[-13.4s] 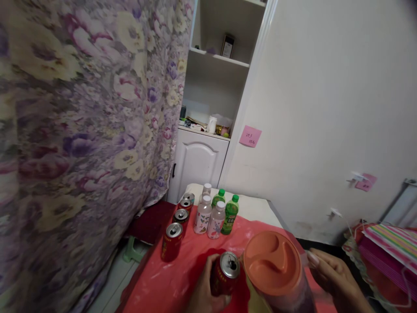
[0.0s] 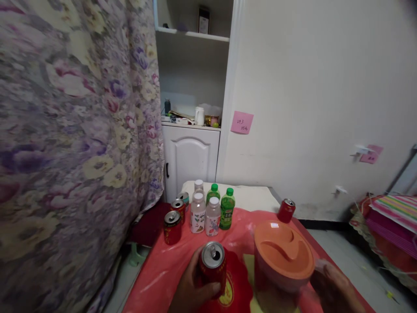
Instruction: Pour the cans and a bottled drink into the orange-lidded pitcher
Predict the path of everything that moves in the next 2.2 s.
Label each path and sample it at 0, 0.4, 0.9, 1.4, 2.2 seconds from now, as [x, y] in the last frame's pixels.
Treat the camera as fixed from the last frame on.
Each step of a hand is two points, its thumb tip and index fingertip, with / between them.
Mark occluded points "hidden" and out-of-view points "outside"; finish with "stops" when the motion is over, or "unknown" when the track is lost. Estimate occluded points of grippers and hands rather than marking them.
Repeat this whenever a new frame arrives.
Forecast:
clear pitcher with orange lid: hidden [292, 275] [280, 284] [271, 284] [266, 285]
red drink can: [213, 270] [218, 274] [219, 278] stops
left hand: [217, 286]/[210, 248] [223, 290]/[215, 252] [226, 302]/[220, 256] stops

